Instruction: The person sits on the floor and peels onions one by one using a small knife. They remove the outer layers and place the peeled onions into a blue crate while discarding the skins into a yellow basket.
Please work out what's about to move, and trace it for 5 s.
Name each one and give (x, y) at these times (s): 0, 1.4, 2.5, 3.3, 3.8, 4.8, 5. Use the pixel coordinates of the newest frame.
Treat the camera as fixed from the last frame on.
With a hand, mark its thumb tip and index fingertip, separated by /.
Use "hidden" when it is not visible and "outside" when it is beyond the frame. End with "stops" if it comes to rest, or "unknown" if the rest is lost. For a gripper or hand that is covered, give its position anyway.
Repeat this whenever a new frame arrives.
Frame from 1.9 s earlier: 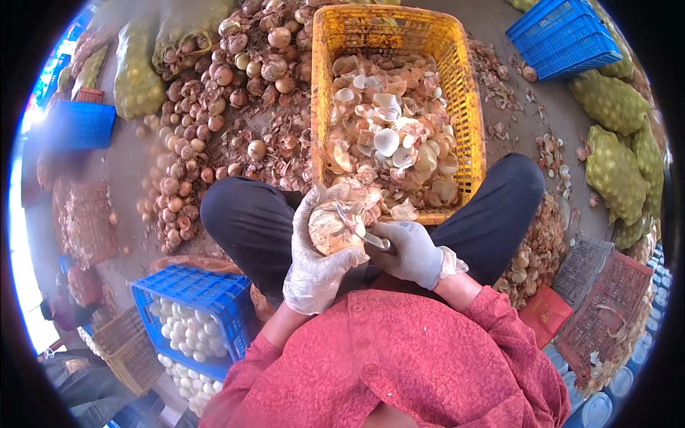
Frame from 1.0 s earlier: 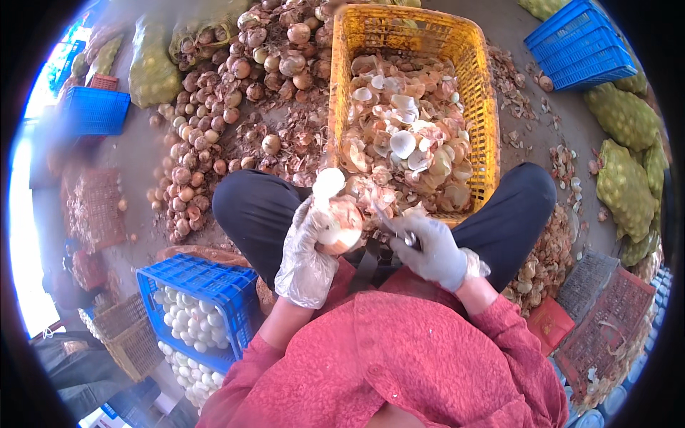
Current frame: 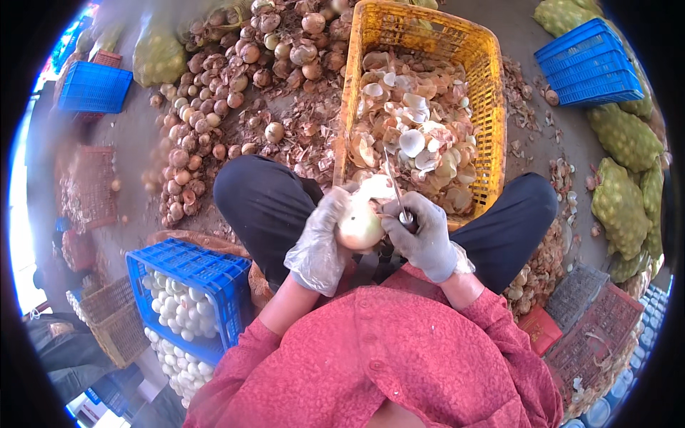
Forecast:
small curved knife: (398, 195) (397, 246) (396, 252) (402, 221) (428, 228) (443, 144) (312, 173)
onion: (360, 223) (343, 221) (360, 223) (353, 220) (371, 230) (333, 227) (270, 262)
left hand: (340, 201)/(350, 191) (324, 208)/(341, 180) (347, 210)/(360, 182) (327, 198)/(343, 184) (378, 219)/(378, 195) (338, 247)/(329, 187) (278, 274)/(261, 230)
right hand: (385, 224)/(386, 212) (412, 255)/(402, 236) (396, 269)/(389, 264) (383, 243)/(373, 250) (407, 242)/(401, 204) (428, 158)/(423, 141) (304, 218)/(296, 215)

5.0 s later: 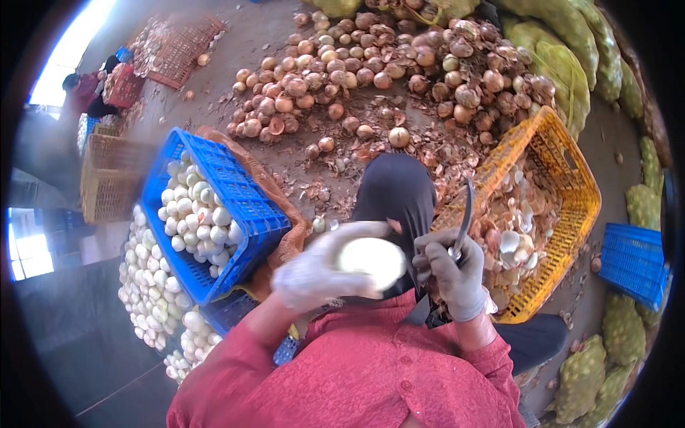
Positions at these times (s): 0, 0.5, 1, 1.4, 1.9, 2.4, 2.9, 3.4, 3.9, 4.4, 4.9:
small curved knife: (464, 223) (537, 221) (539, 257) (507, 150) (483, 293) (463, 277) (459, 274) (512, 283) (516, 264) (507, 277) (463, 286)
onion: (399, 137) (399, 137) (409, 134) (470, 137) (480, 246) (472, 251) (471, 265) (478, 288) (489, 283) (482, 269) (466, 281)
left hand: (377, 281)/(379, 230) (315, 167)/(299, 149) (418, 145)/(411, 130) (477, 176)/(479, 122) (478, 286)/(488, 204) (486, 270)/(481, 226) (491, 267)/(485, 247) (496, 283)/(488, 266) (494, 295)/(494, 253) (487, 299)/(484, 237) (469, 317)/(476, 254)
right hand: (430, 251)/(423, 242) (506, 235)/(512, 231) (524, 259)/(515, 255) (482, 172)/(476, 155) (474, 310)/(467, 296) (461, 291)/(457, 288) (449, 291)/(439, 285) (495, 283)/(490, 270) (522, 255)/(520, 248) (487, 288)/(495, 273) (462, 308)/(464, 305)

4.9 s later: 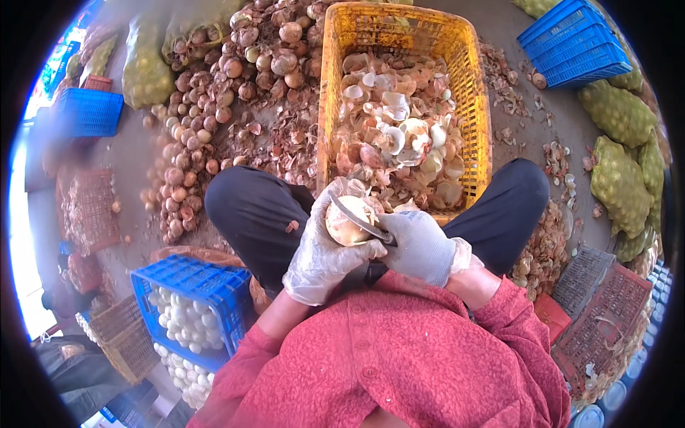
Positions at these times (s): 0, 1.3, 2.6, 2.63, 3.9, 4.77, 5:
small curved knife: (364, 224) (377, 246) (440, 179) (440, 179) (387, 194) (485, 123) (454, 133)
onion: (349, 220) (340, 221) (356, 217) (356, 217) (350, 241) (331, 244) (186, 278)
left hand: (381, 250)/(348, 187) (365, 246)/(325, 191) (381, 245)/(368, 190) (381, 246)/(365, 190) (380, 268)/(343, 203) (347, 270)/(332, 199) (204, 281)/(175, 264)
right hand: (381, 243)/(382, 238) (369, 260)/(365, 260) (390, 216)/(381, 201) (392, 215)/(382, 200) (363, 240)/(352, 218) (458, 159)/(451, 156) (441, 145)/(441, 144)

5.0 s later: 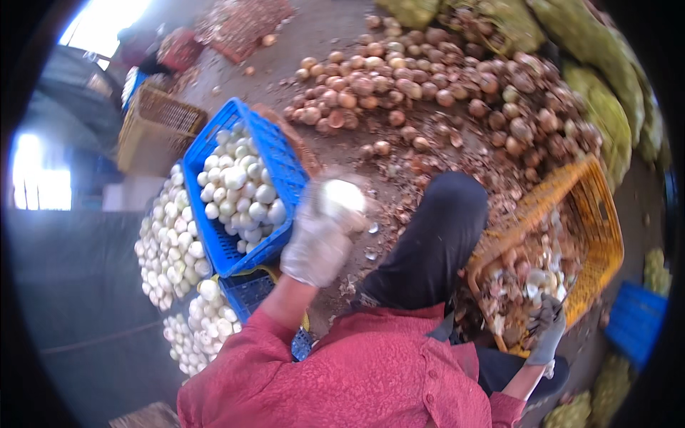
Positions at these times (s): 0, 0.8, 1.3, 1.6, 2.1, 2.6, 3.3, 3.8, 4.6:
small curved knife: (559, 303) hidden hidden (545, 170) (518, 304) (506, 299) (536, 323) (555, 307) (485, 321)
onion: hidden (351, 83) (455, 155) (497, 168) (515, 268) (512, 280) (507, 305) (537, 324) (498, 302)
left hand: (361, 226)/(344, 177) (369, 102)/(352, 81) (450, 139)/(460, 147) (515, 209)/(494, 137) (510, 307)/(530, 233) (514, 302)/(528, 256) (508, 333)/(521, 281) (517, 352)/(554, 287) (495, 337)/(510, 274)
right hand: (547, 301)/(545, 299) (540, 289)/(538, 287) (530, 215)/(534, 209) (518, 186)/(515, 168) (499, 323)/(492, 316) (484, 319)/(478, 309) (518, 318)/(522, 309) (513, 321)/(525, 295) (474, 326)/(479, 324)

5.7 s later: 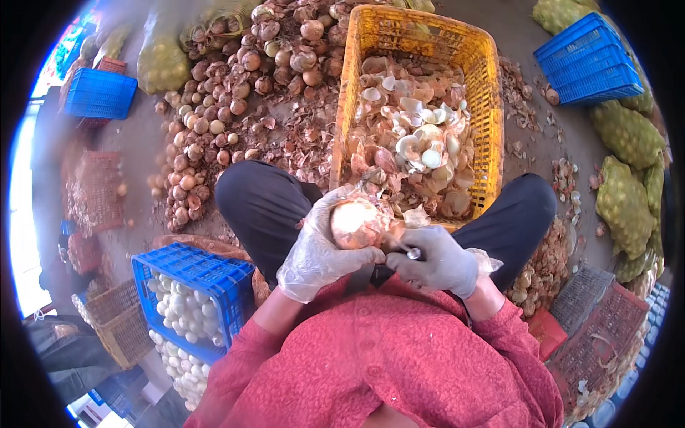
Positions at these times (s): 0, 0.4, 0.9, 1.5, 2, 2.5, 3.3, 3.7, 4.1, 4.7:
small curved knife: (402, 247) (397, 241) (395, 241) (414, 196) (449, 175) (432, 163) (420, 168) (392, 228) (369, 218) (413, 171)
onion: (356, 224) (351, 208) (353, 212) (373, 233) (369, 234) (381, 220) (336, 211) (317, 201) (330, 196) (349, 226)
left hand: (382, 258)/(349, 190) (376, 234)/(339, 183) (372, 237)/(342, 189) (388, 261)/(372, 204) (375, 246)/(367, 196) (384, 252)/(373, 186) (355, 236)/(340, 183) (335, 218)/(321, 181) (316, 197)/(332, 179) (356, 245)/(342, 196)
right hand: (388, 259)/(388, 255) (391, 253)/(389, 248) (393, 253)/(394, 252) (399, 224)/(394, 207) (412, 206)/(410, 212) (399, 193)/(397, 190) (421, 169)/(423, 158) (377, 241)/(373, 219) (367, 234)/(369, 224) (382, 204)/(369, 201)

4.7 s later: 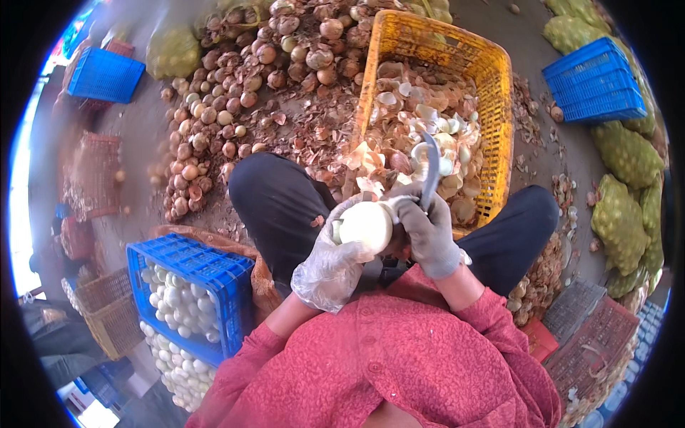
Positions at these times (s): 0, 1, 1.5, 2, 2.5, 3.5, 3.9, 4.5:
small curved knife: (430, 177) (459, 172) (345, 159) (354, 200) (384, 227) (412, 185) (421, 181) (439, 189)
onion: hidden (232, 175) (220, 143) (288, 175) (348, 227) (366, 219) (371, 218) (387, 211)
left hand: (373, 246)/(358, 197) (245, 176)/(224, 170) (212, 140)/(223, 126) (310, 182)/(274, 151) (329, 222)/(347, 201) (380, 216)/(371, 195) (388, 223)/(376, 194) (410, 242)/(391, 179)
right hand: (398, 207)/(385, 203) (449, 173)/(455, 175) (325, 171)/(318, 161) (359, 212)/(356, 204) (378, 262)/(371, 254) (383, 218)/(382, 202) (394, 196)/(393, 182) (401, 217)/(400, 181)

